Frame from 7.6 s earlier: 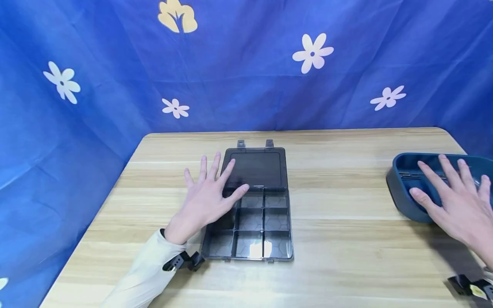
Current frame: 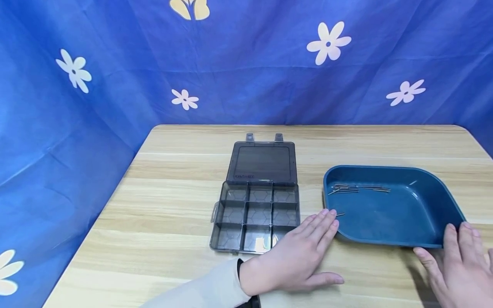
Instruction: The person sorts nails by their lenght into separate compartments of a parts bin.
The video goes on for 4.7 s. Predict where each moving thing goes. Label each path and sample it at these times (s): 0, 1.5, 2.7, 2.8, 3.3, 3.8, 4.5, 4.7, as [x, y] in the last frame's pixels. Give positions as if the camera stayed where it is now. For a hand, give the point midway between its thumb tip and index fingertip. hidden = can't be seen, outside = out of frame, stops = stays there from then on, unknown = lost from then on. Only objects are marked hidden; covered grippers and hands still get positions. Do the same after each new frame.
long steel nail: hidden hidden [354, 207] [355, 208] [355, 199] [342, 194] [287, 224] [285, 226]
left hand: [329, 251] [231, 180] [237, 186] stops
right hand: [428, 233] [339, 199] [351, 213] [352, 215] [351, 207] [336, 204] [286, 234] [284, 236]

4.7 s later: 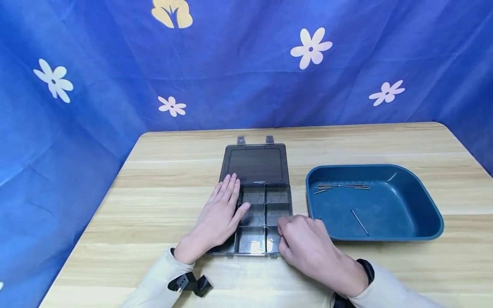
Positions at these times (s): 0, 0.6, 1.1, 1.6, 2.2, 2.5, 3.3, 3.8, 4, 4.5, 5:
long steel nail: [276, 228] [280, 241] stops
long steel nail: [360, 222] [360, 222] [360, 222] [360, 222] [343, 213] [344, 206] [345, 196] [336, 197] [333, 198] [320, 198] [287, 218]
right hand: [275, 239] [302, 209] [331, 200] [347, 215] [344, 214] [341, 214] [342, 205] [333, 206] [330, 207] [317, 208] [291, 228]

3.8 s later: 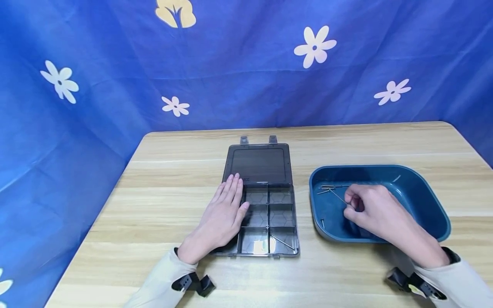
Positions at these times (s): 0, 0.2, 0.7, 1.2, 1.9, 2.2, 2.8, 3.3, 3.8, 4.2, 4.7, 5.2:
long steel nail: [340, 198] [336, 198] [324, 198] [290, 219] [281, 244] stops
long steel nail: hidden hidden hidden [358, 185] [358, 185] [358, 185] [358, 185] [358, 185] [358, 185] [356, 192] [355, 200] [362, 191]
right hand: [336, 206] [334, 207] [321, 209] [294, 228] [281, 231] [304, 207] [324, 192] [335, 190] [348, 193] [351, 196] [350, 206] [357, 198]

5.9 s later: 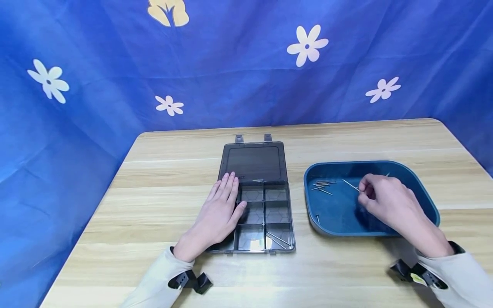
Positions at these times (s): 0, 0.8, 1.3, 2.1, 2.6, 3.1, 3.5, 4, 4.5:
long steel nail: [353, 186] [328, 193] [313, 213] [287, 224] [282, 237] stops
right hand: [350, 194] [326, 204] [307, 218] [285, 225] [272, 232] unknown

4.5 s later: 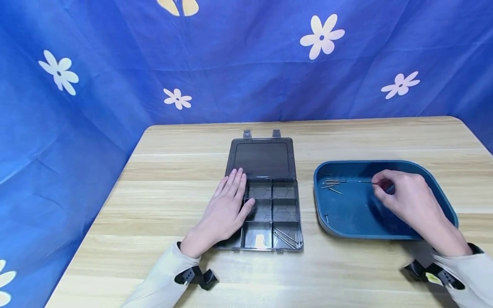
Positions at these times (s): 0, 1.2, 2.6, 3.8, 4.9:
long steel nail: [371, 182] [372, 184] [374, 200] [373, 200] [353, 191]
right hand: [363, 186] [362, 188] [364, 205] [362, 203] [345, 195]

